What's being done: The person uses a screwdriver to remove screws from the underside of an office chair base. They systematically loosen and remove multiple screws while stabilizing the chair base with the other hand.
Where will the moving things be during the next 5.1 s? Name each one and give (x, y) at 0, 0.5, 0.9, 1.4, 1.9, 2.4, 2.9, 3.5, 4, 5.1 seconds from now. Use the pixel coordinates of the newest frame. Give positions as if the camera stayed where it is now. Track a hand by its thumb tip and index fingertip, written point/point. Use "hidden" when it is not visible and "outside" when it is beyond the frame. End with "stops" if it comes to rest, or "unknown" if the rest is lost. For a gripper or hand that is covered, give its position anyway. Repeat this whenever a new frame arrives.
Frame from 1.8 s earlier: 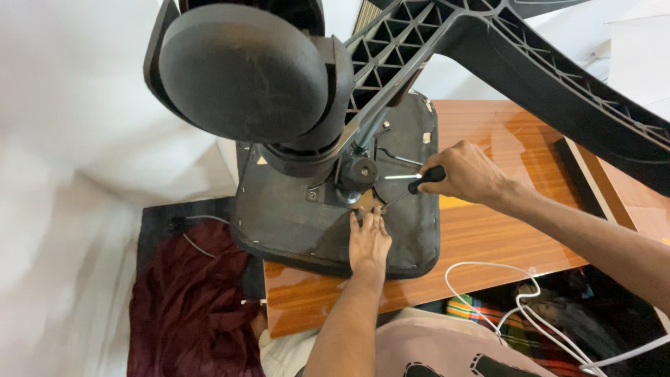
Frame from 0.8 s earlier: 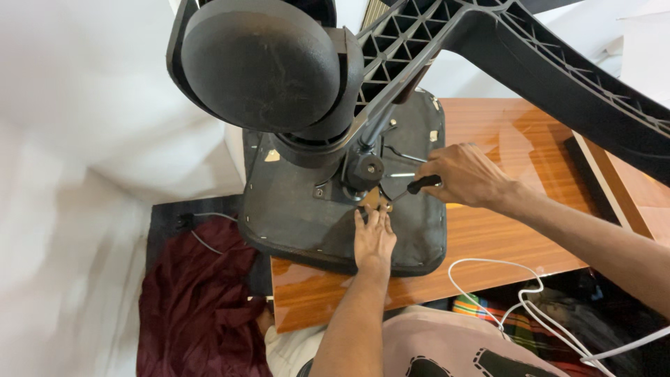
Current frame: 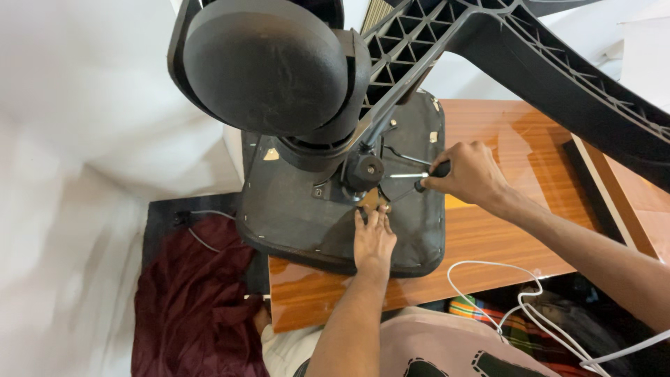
black office chair: (358, 165) (358, 165) (358, 165) (367, 151) (379, 150) (403, 155) (398, 149) (386, 152) (368, 157) (363, 156)
black-handled screwdriver: (421, 185) (428, 207) (447, 236) (459, 249) (479, 228) (501, 216) (469, 249) (473, 235) (471, 209) (447, 232)
left hand: (375, 246)/(384, 215) (377, 255)/(379, 223) (311, 235)/(278, 216) (278, 225)/(238, 232) (313, 252)/(288, 257) (375, 274)/(367, 279) (316, 178)/(302, 184) (306, 199)/(286, 208) (319, 212)/(302, 226) (407, 119)/(397, 123)
right hand: (427, 182)/(435, 172) (443, 218)/(451, 209) (461, 253)/(459, 255) (444, 257)/(445, 267) (460, 237)/(464, 245) (484, 218)/(483, 220) (447, 251)/(458, 259) (451, 243)/(463, 247) (455, 213)/(463, 218) (456, 246)/(455, 230)

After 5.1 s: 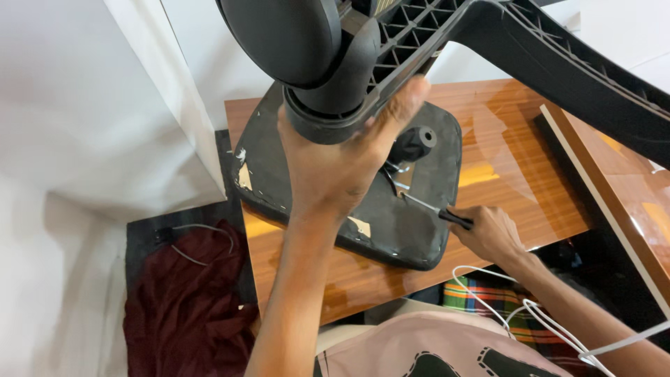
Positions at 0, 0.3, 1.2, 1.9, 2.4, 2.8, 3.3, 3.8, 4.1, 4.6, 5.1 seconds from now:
black-handled screwdriver: (444, 215) (438, 199) (433, 169) (427, 161) (430, 160) (469, 160) (415, 207) (409, 213) (409, 212) (405, 209) (387, 205)
left hand: (419, 98)/(408, 105) (340, 186)/(321, 163) (314, 235)/(301, 207) (320, 236)/(299, 199) (355, 227)/(354, 214) (356, 234)/(358, 234) (360, 231)/(361, 223) (362, 227)/(364, 225) (362, 227)/(365, 222) (361, 227)/(364, 221) (362, 229)/(360, 225)
right hand: (454, 228)/(451, 212) (452, 209)/(445, 198) (447, 170)/(441, 161) (431, 162)/(436, 135) (430, 161)/(441, 132) (477, 157)/(498, 138) (427, 207)/(445, 193) (418, 209)/(439, 196) (417, 206)/(438, 195) (413, 201)/(433, 189) (382, 205)/(397, 185)

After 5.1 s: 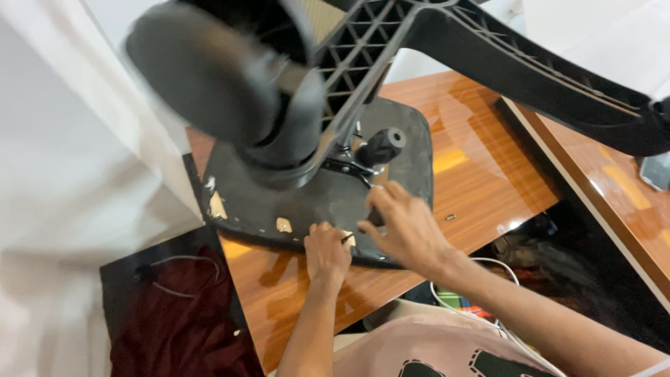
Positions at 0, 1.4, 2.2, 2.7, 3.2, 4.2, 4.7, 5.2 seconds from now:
right hand: (362, 226)/(374, 204) (366, 211)/(377, 204) (365, 218)/(378, 207) (355, 219)/(375, 211) (360, 225)/(361, 208) (376, 238)/(365, 223) (369, 238)/(364, 226) (367, 234)/(364, 221)

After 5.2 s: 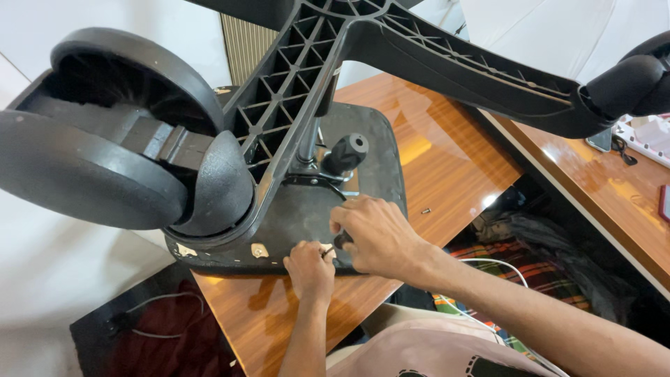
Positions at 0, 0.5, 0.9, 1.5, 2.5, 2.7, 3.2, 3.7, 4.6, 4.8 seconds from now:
black-handled screwdriver: (340, 241) (339, 245) (340, 242) (342, 245) (339, 246) (339, 247) (340, 246) (343, 245) (353, 242) (377, 219)
right hand: (348, 245)/(344, 232) (335, 240)/(344, 233) (348, 255)/(334, 235) (341, 245)/(352, 233) (348, 254)/(339, 237) (337, 250)/(336, 228) (337, 254)/(348, 236) (345, 250)/(355, 235) (361, 247)/(371, 235) (394, 214)/(393, 203)

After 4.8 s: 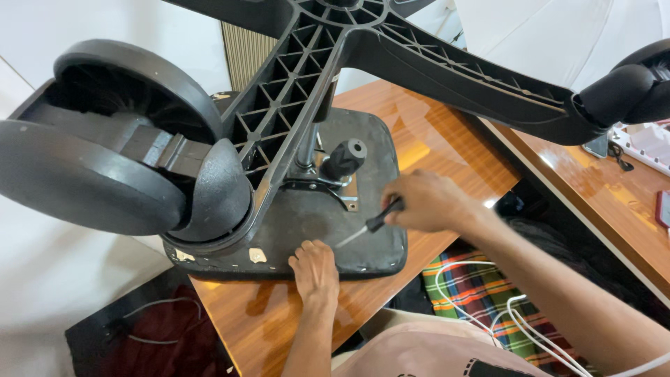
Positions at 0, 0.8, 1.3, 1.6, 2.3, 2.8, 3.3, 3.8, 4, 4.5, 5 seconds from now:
black-handled screwdriver: (375, 223) (386, 245) (383, 235) (380, 231) (375, 213) (372, 221) (366, 215) (369, 216) stops
left hand: (320, 258)/(317, 254) (321, 249)/(320, 246) (335, 256)/(329, 243) (336, 255)/(331, 243) (337, 253)/(328, 239) (330, 238)/(327, 234) (317, 232)/(315, 230) (322, 233)/(322, 235) (335, 253)/(325, 237) (333, 248)/(326, 240) (326, 242)/(326, 240)
right hand: (392, 219)/(390, 207) (409, 257)/(399, 243) (399, 244)/(387, 232) (398, 237)/(388, 228) (392, 227)/(394, 217) (388, 246)/(392, 226) (391, 241)/(387, 220) (397, 230)/(386, 220) (397, 231)/(387, 221) (399, 236)/(390, 224) (396, 249)/(388, 226)

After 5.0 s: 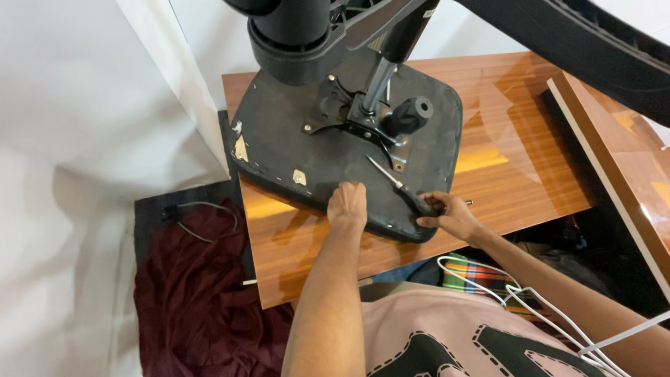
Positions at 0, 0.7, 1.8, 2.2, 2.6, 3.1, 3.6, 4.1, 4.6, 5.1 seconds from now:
left hand: (353, 196)/(354, 195) (356, 198)/(356, 190) (359, 204)/(359, 200) (356, 207)/(357, 197) (363, 209)/(357, 192) (355, 209)/(362, 200) (366, 211)/(358, 191) (353, 201)/(352, 200) (353, 214)/(358, 202) (362, 214)/(354, 196)

